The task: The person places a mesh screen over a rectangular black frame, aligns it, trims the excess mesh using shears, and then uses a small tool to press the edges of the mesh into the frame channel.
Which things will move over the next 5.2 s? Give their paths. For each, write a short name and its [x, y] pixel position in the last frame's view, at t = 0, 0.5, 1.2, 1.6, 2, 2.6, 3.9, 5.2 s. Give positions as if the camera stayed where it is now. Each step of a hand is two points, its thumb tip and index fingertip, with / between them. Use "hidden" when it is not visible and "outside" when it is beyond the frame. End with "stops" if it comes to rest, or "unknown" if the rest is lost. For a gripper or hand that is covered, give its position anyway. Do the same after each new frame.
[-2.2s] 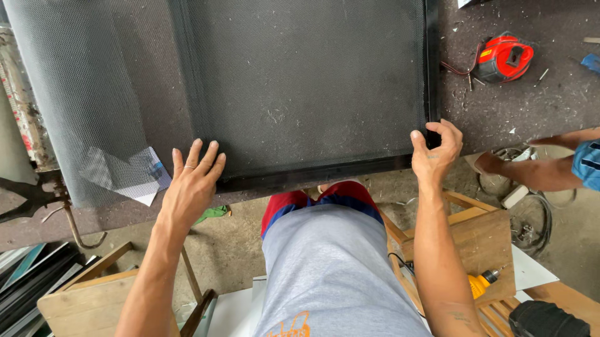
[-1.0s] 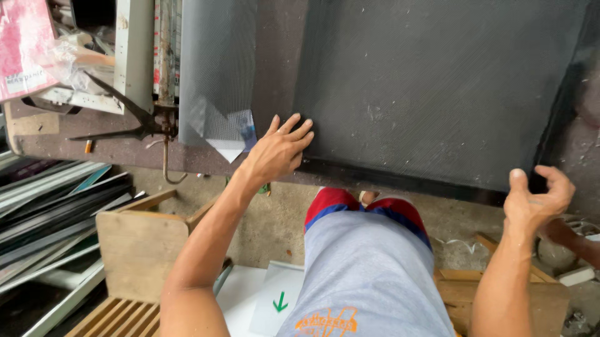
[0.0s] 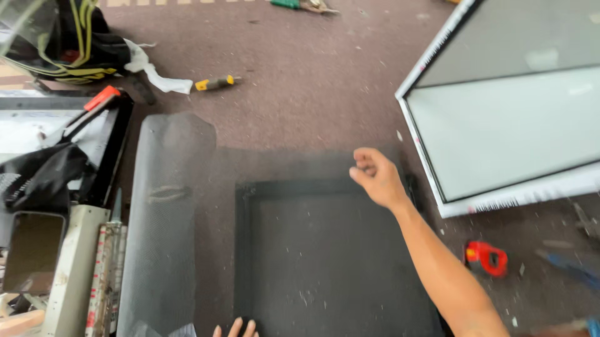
green-handled metal shears: [307, 5] [307, 5] [342, 9] [301, 59] [302, 86] outside outside outside
grey mesh screen sheet: [272, 248] [272, 248] [272, 248] [272, 248] [272, 248] [272, 248] [281, 219] [275, 227]
left hand: [253, 330]/[250, 310] [199, 213]/[192, 203] [183, 200]/[177, 192] [194, 239]/[192, 226] [227, 317]/[232, 294] outside/[223, 310] [216, 333]/[251, 276] [209, 334]/[246, 273]
right hand: [356, 173]/[360, 156] [328, 66]/[335, 55] [354, 46]/[358, 43] [335, 94]/[325, 73] [328, 71]/[341, 78] outside outside outside

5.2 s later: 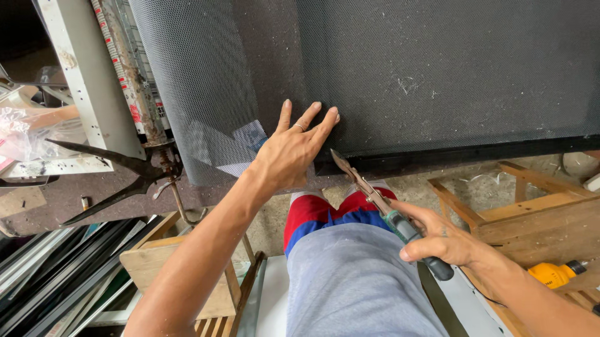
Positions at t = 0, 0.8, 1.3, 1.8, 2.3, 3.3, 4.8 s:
green-handled metal shears: [386, 212] [383, 220] [360, 226] [349, 221] [349, 218] [434, 41] [458, 26]
grey mesh screen sheet: [352, 56] [357, 57] [356, 62] [343, 64] [338, 70] [357, 43] [371, 57]
left hand: [297, 174]/[336, 109] [297, 174]/[335, 110] [298, 171]/[337, 110] [302, 171]/[334, 111] [302, 167]/[333, 108] [301, 174]/[340, 135] [333, 168]/[345, 130]
right hand: [410, 255]/[386, 205] [400, 269]/[388, 213] [374, 271]/[356, 241] [357, 257]/[346, 237] [350, 254]/[347, 226] [446, 109]/[477, 50] [401, 143]/[410, 121]

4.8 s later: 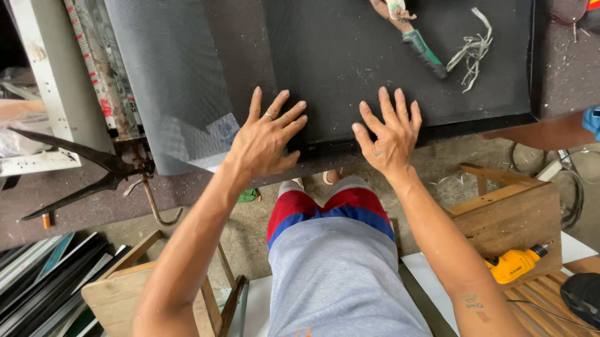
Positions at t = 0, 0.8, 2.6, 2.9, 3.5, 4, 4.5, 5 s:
yellow and grey screwdriver: hidden hidden hidden [455, 161] [435, 142] [434, 140] [436, 140] [414, 146]
grey mesh screen sheet: [314, 47] [355, 58] stops
left hand: [295, 153]/[301, 117] [365, 95]/[357, 52] [396, 102]/[394, 57] [404, 113]/[409, 55] [411, 110]/[417, 49] [411, 110]/[417, 48] [414, 109]/[421, 47] [417, 108]/[430, 45]
right hand: [354, 125]/[362, 105] [368, 99]/[368, 83] [424, 333]/[398, 306] [421, 154]/[438, 142] [402, 136]/[430, 123] [400, 135]/[431, 123] [401, 133]/[433, 122] [425, 143]/[425, 127]

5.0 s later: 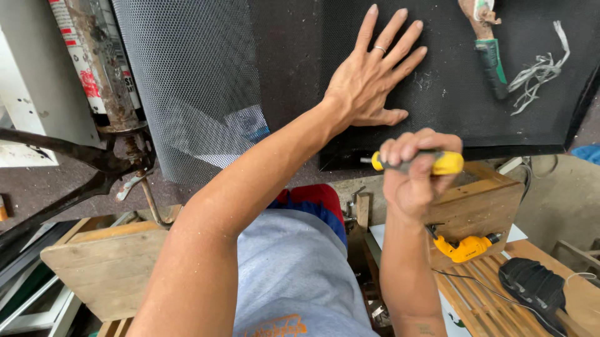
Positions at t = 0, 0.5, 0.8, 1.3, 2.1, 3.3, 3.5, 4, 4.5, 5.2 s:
yellow and grey screwdriver: [415, 162] [388, 144] [399, 154] [388, 154] [404, 150] [383, 151] [393, 148] [380, 148] [378, 156] [397, 157]
right hand: [430, 161]/[429, 141] [402, 146]/[394, 126] [405, 146]/[413, 141] [387, 138]/[393, 142] [417, 131]/[420, 136] [379, 139]/[387, 139] [398, 141]/[403, 139] [383, 137]/[385, 137] [385, 154]/[391, 154] [406, 150]/[407, 150]

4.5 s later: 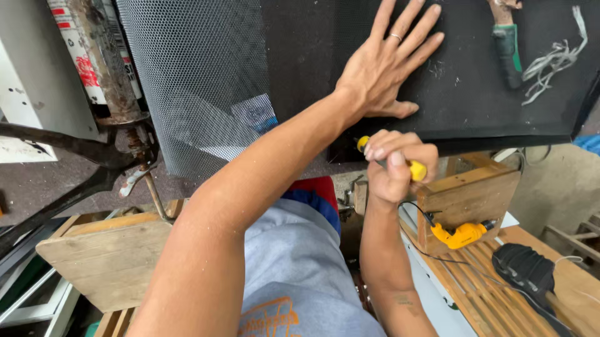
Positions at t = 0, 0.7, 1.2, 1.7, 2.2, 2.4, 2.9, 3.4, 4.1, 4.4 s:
yellow and grey screwdriver: [390, 157] [409, 159] [420, 172] [389, 169] [504, 192] [518, 186] [545, 166] stops
left hand: [413, 109]/[442, 34] [417, 111]/[445, 37] [412, 115]/[439, 42] [409, 117]/[434, 48] [414, 128]/[430, 61] [402, 143]/[416, 80] [382, 139]/[387, 77] [385, 138]/[386, 81] [500, 150]/[525, 130] [515, 139]/[544, 120]
right hand: [398, 155]/[403, 155] [419, 152]/[419, 151] [433, 164]/[435, 161] [388, 160]/[392, 159] [509, 167]/[526, 168] [510, 161]/[537, 159] [519, 157]/[538, 152] [519, 155]/[535, 156] stops

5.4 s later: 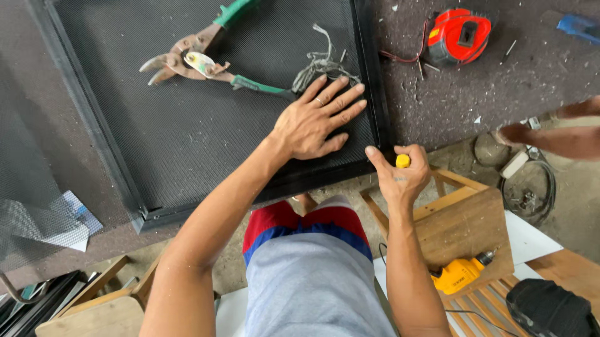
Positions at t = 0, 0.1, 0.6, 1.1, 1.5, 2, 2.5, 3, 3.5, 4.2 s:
left hand: [345, 139]/[364, 100] [344, 138]/[362, 100] [348, 142]/[365, 100] [346, 139]/[364, 97] [357, 140]/[372, 128] [360, 141]/[371, 132] [359, 152]/[369, 142] [373, 142]/[374, 135] [380, 142]/[381, 136] [366, 148]/[367, 143]

